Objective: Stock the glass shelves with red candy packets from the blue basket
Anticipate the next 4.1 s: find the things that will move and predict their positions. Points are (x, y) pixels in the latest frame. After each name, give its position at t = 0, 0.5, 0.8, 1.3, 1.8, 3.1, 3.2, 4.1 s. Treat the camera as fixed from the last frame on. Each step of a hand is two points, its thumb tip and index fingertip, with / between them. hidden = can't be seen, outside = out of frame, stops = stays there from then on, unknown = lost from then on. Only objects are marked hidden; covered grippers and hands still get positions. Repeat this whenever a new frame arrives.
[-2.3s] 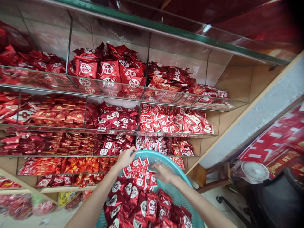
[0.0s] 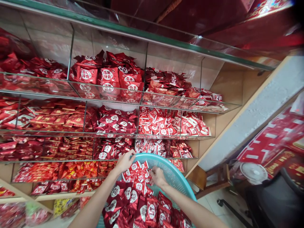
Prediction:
small red-and-white candy packet: hidden hidden hidden (143, 130) (146, 133) (157, 176) (156, 176) (150, 174)
right hand: (150, 171)/(151, 172) (153, 162)/(156, 169) (149, 128)/(153, 131) (143, 130)/(149, 128) (146, 139)/(148, 127) (156, 170)/(156, 172) unknown

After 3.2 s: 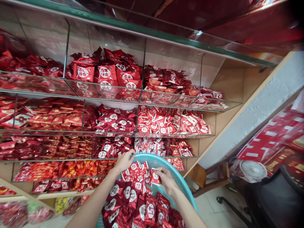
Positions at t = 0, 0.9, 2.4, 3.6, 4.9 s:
small red-and-white candy packet: (156, 174) (150, 173) hidden hidden hidden
small red-and-white candy packet: hidden hidden (156, 126) (156, 171) (149, 169)

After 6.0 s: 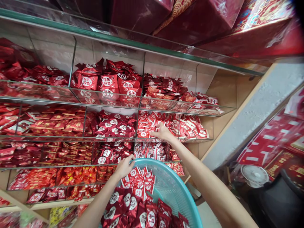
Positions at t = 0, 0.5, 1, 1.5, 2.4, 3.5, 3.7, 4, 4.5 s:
small red-and-white candy packet: (153, 131) (155, 132) (165, 151) (160, 158) (149, 168) (149, 172) hidden hidden hidden
right hand: (150, 134)/(156, 127) (156, 132)/(157, 128) (168, 155)/(167, 155) (163, 166)/(162, 162) (149, 169)/(149, 170) (152, 171)/(153, 174) unknown

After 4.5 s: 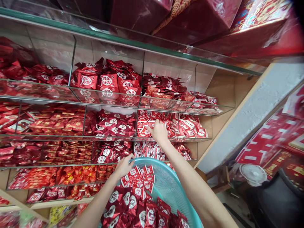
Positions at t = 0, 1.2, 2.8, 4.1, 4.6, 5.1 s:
small red-and-white candy packet: hidden (154, 166) (147, 169) hidden hidden hidden
small red-and-white candy packet: hidden hidden hidden (156, 132) (141, 169) hidden
right hand: (150, 126)/(155, 125) (156, 162)/(154, 164) (151, 171)/(150, 167) (155, 132)/(153, 135) (147, 168)/(149, 171) unknown

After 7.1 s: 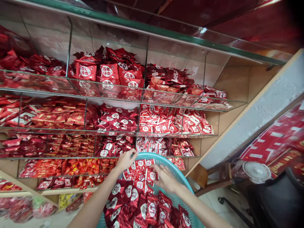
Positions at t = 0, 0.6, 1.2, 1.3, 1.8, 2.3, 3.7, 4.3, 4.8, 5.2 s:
small red-and-white candy packet: hidden hidden hidden hidden hidden (160, 127) hidden (147, 174) (145, 179) (143, 177)
right hand: (155, 181)/(150, 167) (147, 187)/(142, 177) (144, 180)/(138, 178) (145, 180)/(138, 177) (148, 156)/(143, 149) (162, 125)/(161, 119) unknown

